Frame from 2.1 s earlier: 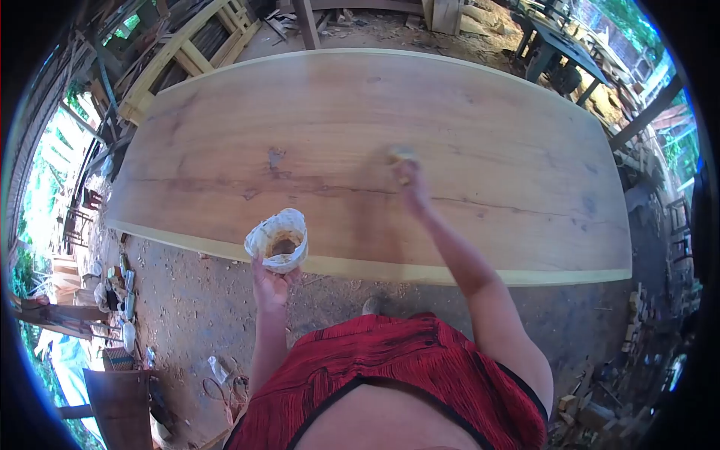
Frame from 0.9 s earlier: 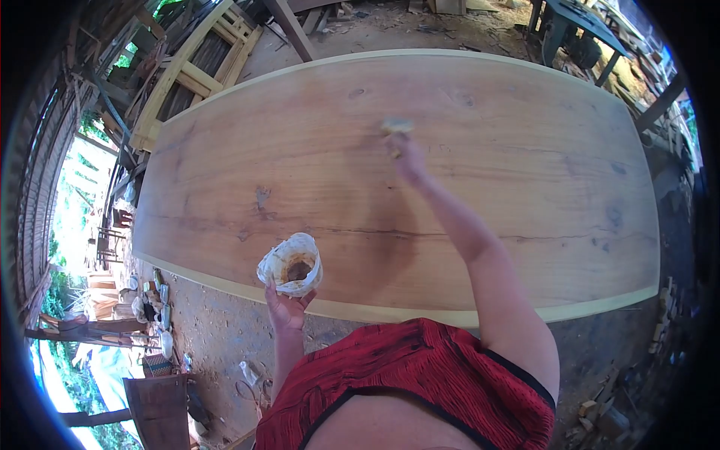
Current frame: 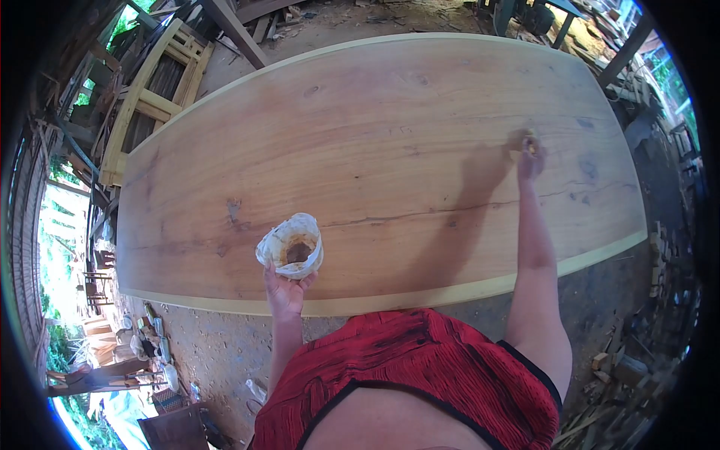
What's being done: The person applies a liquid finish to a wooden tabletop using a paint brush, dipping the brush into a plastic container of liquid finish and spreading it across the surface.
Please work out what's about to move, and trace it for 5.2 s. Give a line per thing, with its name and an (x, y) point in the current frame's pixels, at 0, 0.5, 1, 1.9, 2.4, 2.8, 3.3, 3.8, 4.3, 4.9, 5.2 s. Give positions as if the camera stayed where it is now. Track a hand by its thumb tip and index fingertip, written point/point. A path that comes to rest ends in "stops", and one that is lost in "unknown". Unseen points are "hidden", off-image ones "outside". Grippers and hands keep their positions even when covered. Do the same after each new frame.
white plastic container: (290, 246) (246, 261) (235, 270) (241, 284) (294, 302) (309, 320) (324, 333) (346, 338) (336, 331) (356, 331) (374, 346)
yellow-handled paint brush: (530, 144) (305, 216) (424, 193) (350, 293) (486, 313) (361, 350) (525, 317) (375, 343) (540, 315) (444, 354) (450, 405)
left hand: (265, 262)/(279, 248) (226, 278)/(242, 262) (212, 285)/(231, 269) (227, 296)/(244, 277) (265, 316)/(278, 290) (282, 339)/(289, 304) (298, 355)/(300, 316) (325, 365)/(320, 323) (318, 354)/(314, 315) (337, 348)/(335, 318) (359, 356)/(360, 331)
right hand: (523, 138)/(526, 135) (317, 229)/(311, 223) (429, 181)/(430, 180) (377, 292)/(377, 288) (475, 317)/(479, 315) (365, 357)/(367, 354) (522, 327)/(526, 323) (381, 349)/(381, 342) (542, 325)/(541, 318) (448, 362)/(450, 356) (465, 403)/(458, 397)

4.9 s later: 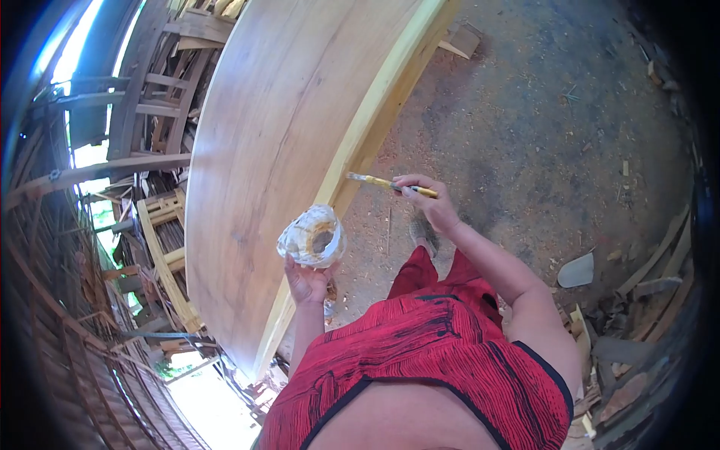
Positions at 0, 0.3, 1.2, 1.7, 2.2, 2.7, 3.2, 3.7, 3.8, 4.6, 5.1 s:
white plastic container: (312, 236) (341, 236) (335, 255) (306, 272) (278, 297) (268, 335) (265, 348) (264, 351) (264, 353) (264, 359) (261, 359)
yellow-handled paint brush: (391, 184) (386, 217) (456, 62) (383, 193) (401, 161) (331, 283) (314, 300) (313, 300) (306, 323) (288, 284) (264, 289)
left hand: (286, 256)/(298, 241) (319, 251)/(330, 236) (315, 274)/(326, 252) (284, 293)/(297, 273) (261, 319)/(272, 296) (256, 354)/(263, 333) (255, 367)/(262, 346) (254, 370)/(262, 349) (254, 371)/(262, 350) (258, 376)/(263, 358) (256, 376)/(260, 359)
right hand: (407, 187)/(403, 181) (398, 200)/(392, 202) (466, 67)/(461, 65) (395, 208)/(393, 202) (412, 168)/(410, 162) (333, 298)/(331, 296) (327, 307)/(321, 307) (318, 314)/(314, 313) (315, 333)/(311, 332) (292, 293)/(289, 291) (260, 285)/(260, 280)

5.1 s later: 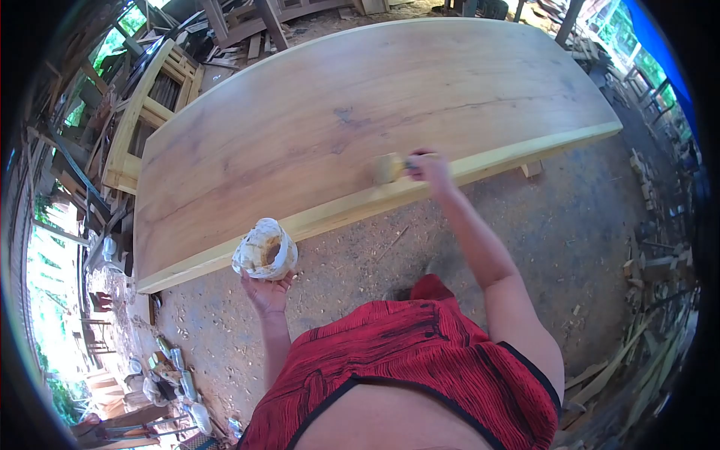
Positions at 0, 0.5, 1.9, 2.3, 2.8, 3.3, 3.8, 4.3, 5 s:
white plastic container: (266, 250) (273, 203) (271, 154) (270, 166) (271, 161) (278, 155) (257, 158) (212, 209) (200, 231)
yellow-handled paint brush: (405, 165) (431, 126) (357, 86) (395, 50) (302, 104) (490, 74) (342, 113) (331, 95) (227, 154)
left hand: (240, 268)/(255, 250) (249, 217)/(263, 208) (250, 163)/(260, 162) (252, 173)/(260, 178) (249, 169)/(261, 168) (256, 162)/(267, 163) (233, 169)/(247, 164) (190, 223)/(206, 215) (180, 244)/(196, 236)
right hand: (414, 157)/(412, 154) (427, 135)/(424, 132) (364, 74)/(364, 76) (389, 49)/(391, 48) (305, 96)/(305, 98) (487, 68)/(488, 69) (344, 129)/(341, 124) (332, 87)/(334, 88) (230, 154)/(231, 153)

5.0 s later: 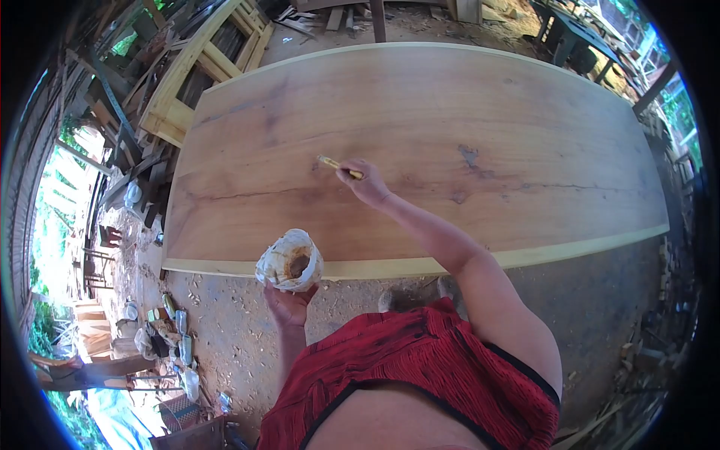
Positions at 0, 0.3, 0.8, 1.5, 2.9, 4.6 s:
white plastic container: (289, 261) (293, 255) (294, 255) (361, 296) (330, 336) (226, 313)
yellow-handled paint brush: (340, 168) (462, 159) (462, 206) (433, 307) (446, 282) (425, 258)
left hand: (263, 278)/(279, 262) (265, 272)/(284, 253) (267, 269)/(285, 252) (339, 308)/(341, 283) (306, 348)/(320, 333) (205, 331)/(218, 310)
right hand: (344, 170)/(345, 167) (470, 155)/(472, 153) (455, 214)/(457, 212) (453, 307)/(449, 301) (432, 293)/(436, 288) (416, 265)/(417, 256)

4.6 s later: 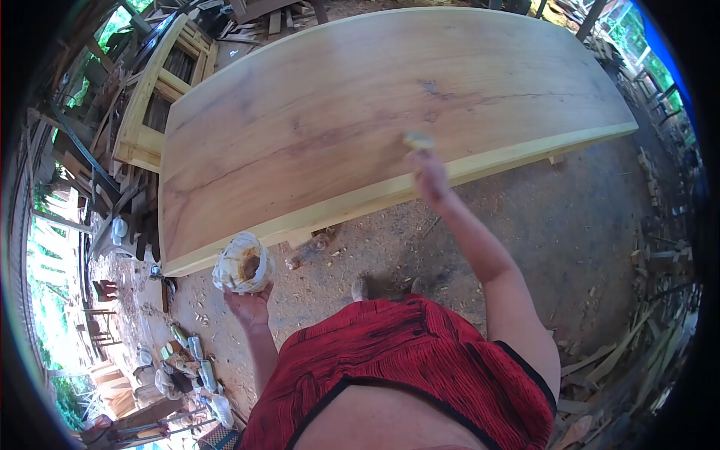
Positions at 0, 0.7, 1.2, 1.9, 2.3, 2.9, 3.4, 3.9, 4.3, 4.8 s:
white plastic container: (243, 264) (212, 263) (208, 238) (232, 198) (231, 197) (232, 192) (239, 167) (239, 170) (209, 223) (217, 238)
yellow-handled paint brush: (420, 152) (447, 118) (269, 202) (431, 84) (316, 113) (331, 56) (348, 61) (449, 88) (278, 199) (449, 181)
left hand: (223, 286)/(233, 267) (194, 283)/(205, 266) (189, 258)/(202, 241) (210, 215)/(223, 203) (211, 213)/(222, 204) (215, 204)/(225, 200) (217, 175)/(228, 176) (213, 183)/(229, 174) (183, 235)/(200, 225) (191, 248)/(210, 235)
right hand: (414, 160)/(412, 153) (439, 115)/(441, 114) (278, 204)/(276, 197) (431, 87)/(433, 83) (319, 104)/(319, 106) (328, 59)/(327, 58) (353, 58)/(352, 58) (443, 92)/(445, 88) (281, 209)/(277, 206) (442, 185)/(443, 183)

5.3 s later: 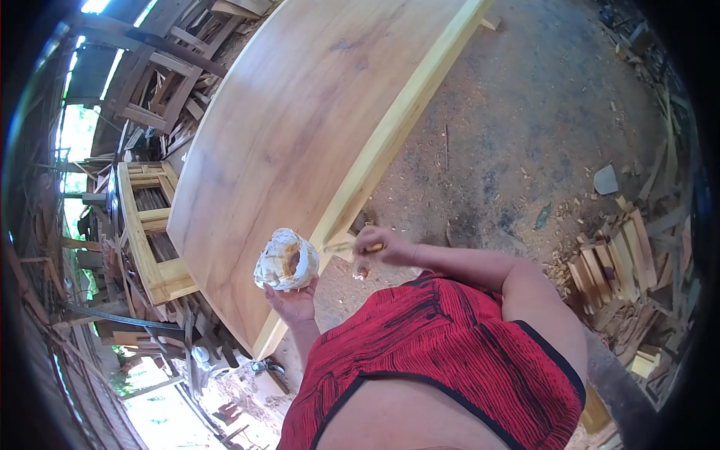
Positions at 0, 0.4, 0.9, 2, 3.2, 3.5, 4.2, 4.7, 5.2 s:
white plastic container: (286, 260) (305, 249) hidden (356, 191) (359, 192) (363, 191) (348, 225) (334, 249) (298, 302)
yellow-handled paint brush: (352, 246) (462, 99) (423, 179) (470, 109) (473, 99) (417, 177) (451, 127) (453, 121) (376, 239)
left hand: (266, 284)/(275, 266) (282, 271)/(288, 254) unknown
right hand: (364, 250)/(359, 248) (470, 106)/(469, 100) (439, 183)/(434, 177) (486, 114)/(478, 111) (488, 107)/(480, 103) (438, 170)/(431, 168) (468, 134)/(462, 129) (470, 122)/(462, 122) (390, 239)/(386, 236)

